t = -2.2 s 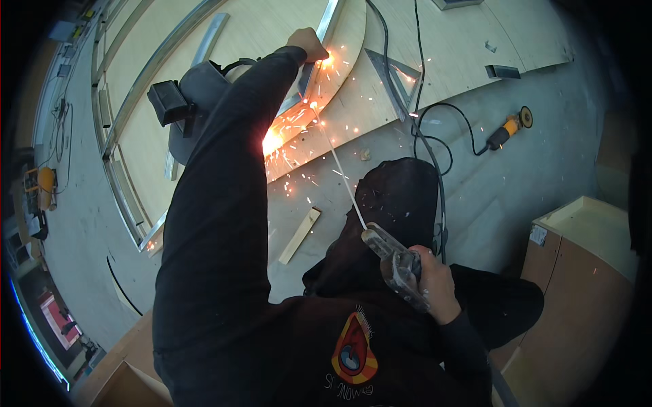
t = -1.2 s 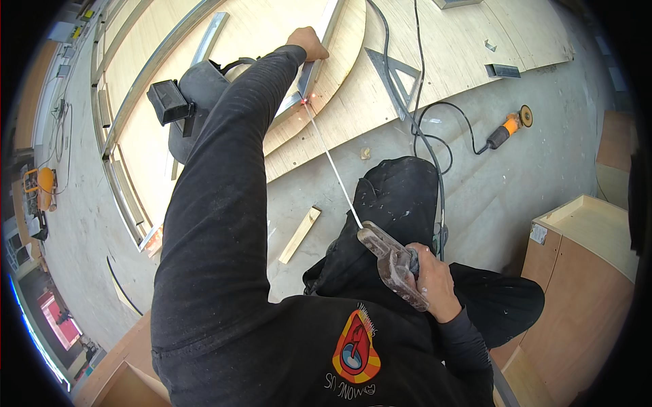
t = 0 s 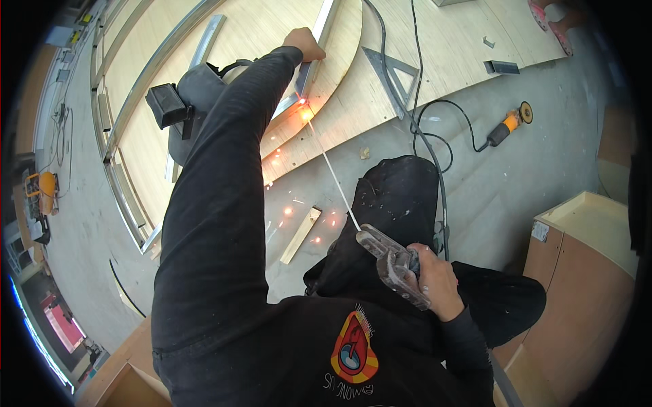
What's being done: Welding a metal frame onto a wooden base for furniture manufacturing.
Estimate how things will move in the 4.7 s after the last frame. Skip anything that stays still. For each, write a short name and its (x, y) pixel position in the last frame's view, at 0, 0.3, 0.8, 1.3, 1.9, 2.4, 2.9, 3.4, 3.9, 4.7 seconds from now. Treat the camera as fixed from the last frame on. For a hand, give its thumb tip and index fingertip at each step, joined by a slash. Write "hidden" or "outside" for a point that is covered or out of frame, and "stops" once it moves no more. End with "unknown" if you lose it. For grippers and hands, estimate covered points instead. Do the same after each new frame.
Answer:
welding electrode holder with rod: (392, 264) (400, 260) (421, 248) (478, 225) (534, 161) (527, 152) (538, 110) (551, 15) outside (488, 3)
left hand: (321, 54)/(306, 49) (319, 56)/(306, 48) (322, 52)/(307, 48) (320, 47)/(306, 43) (318, 30)/(293, 38) (318, 40)/(300, 51) (327, 46)/(311, 56) (329, 45)/(315, 54) (326, 41)/(311, 51) (327, 32)/(311, 41)
right hand: (409, 271)/(413, 248) (413, 267)/(418, 244) (425, 258)/(439, 235) (461, 242)/(473, 223) (539, 174)/(509, 165) (510, 154)/(509, 149) (524, 104)/(517, 115) (553, 10)/(540, 34) outside (491, 3)/(486, 17)

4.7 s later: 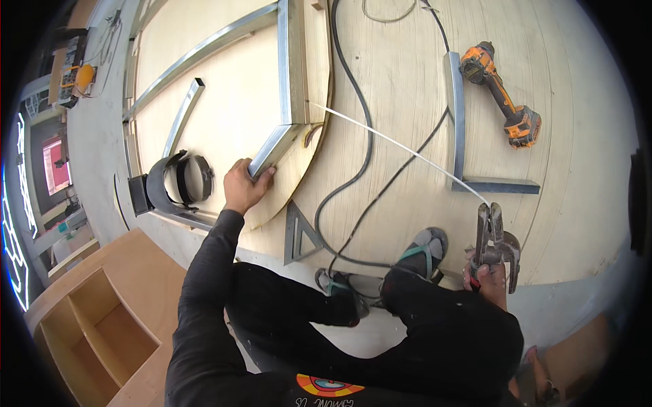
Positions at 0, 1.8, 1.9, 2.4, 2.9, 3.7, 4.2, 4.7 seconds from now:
welding electrode holder with rod: (494, 246) (484, 249) (476, 252) (468, 250) (464, 250) (461, 246) stops
left hand: (271, 167)/(254, 170) (279, 151)/(262, 146) (283, 153)/(265, 150) (280, 153)/(260, 153) (277, 154)/(258, 154) (274, 158)/(258, 155) stops
right hand: (484, 262)/(471, 255) (473, 264)/(462, 252) (468, 266)/(456, 255) (460, 267)/(450, 258) (455, 265)/(442, 258) (451, 261)/(439, 259) stops

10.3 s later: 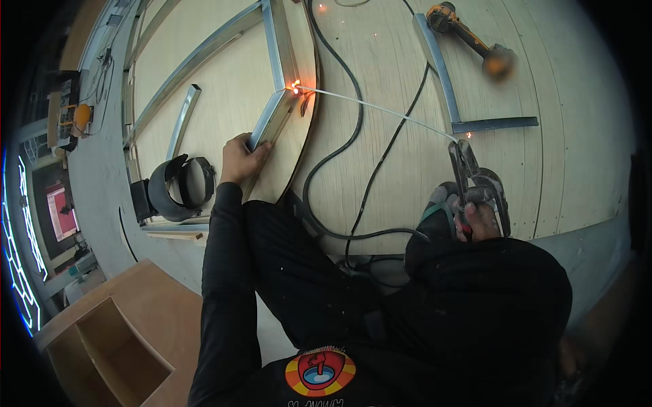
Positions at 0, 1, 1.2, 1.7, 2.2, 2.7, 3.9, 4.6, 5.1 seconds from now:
left hand: (268, 146)/(256, 144) (266, 150)/(256, 142) (232, 174)/(231, 168) (267, 146)/(255, 143) (267, 147)/(255, 144) stops

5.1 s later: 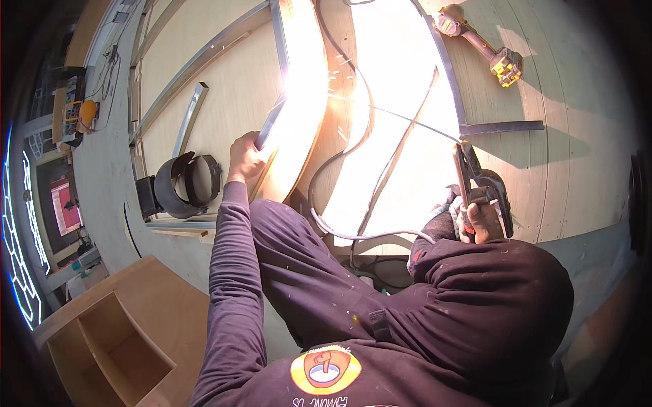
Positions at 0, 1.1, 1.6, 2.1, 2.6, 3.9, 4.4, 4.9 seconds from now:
welding electrode holder with rod: hidden (482, 177) (478, 177) (507, 172) (518, 142) (527, 147) (528, 143) (518, 78)
left hand: (275, 143)/(264, 143) (280, 142)/(262, 141) (279, 142)/(262, 140) (287, 134)/(270, 136) (291, 125)/(287, 122) (301, 124)/(287, 118) (287, 115)/(288, 110) (296, 128)/(285, 124)

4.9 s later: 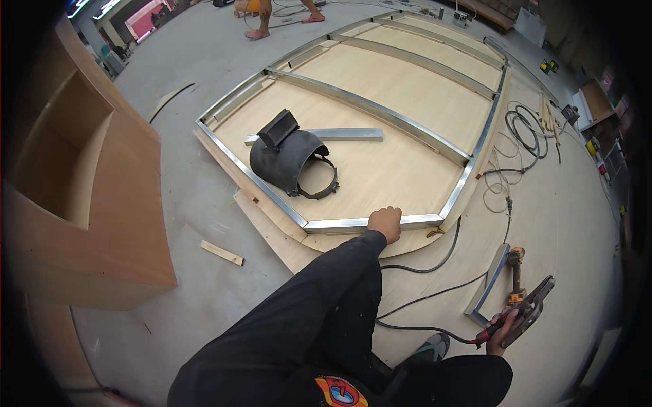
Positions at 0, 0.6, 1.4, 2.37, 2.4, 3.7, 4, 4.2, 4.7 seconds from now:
welding electrode holder with rod: (527, 308) (484, 208) (390, 342) (381, 336) (380, 336) (380, 330) (380, 330) (379, 330) (383, 334)
left hand: (398, 229)/(395, 219) (368, 229)/(355, 208) (277, 310)/(260, 305) outside outside (137, 352)/(191, 300) (140, 353)/(200, 302) (163, 352)/(208, 319) (196, 364)/(251, 337)
right hand: (518, 309)/(508, 311) (482, 215)/(478, 206) (410, 346)/(408, 326) (399, 345)/(399, 325) (399, 344)/(398, 325) (397, 337)/(397, 317) unknown

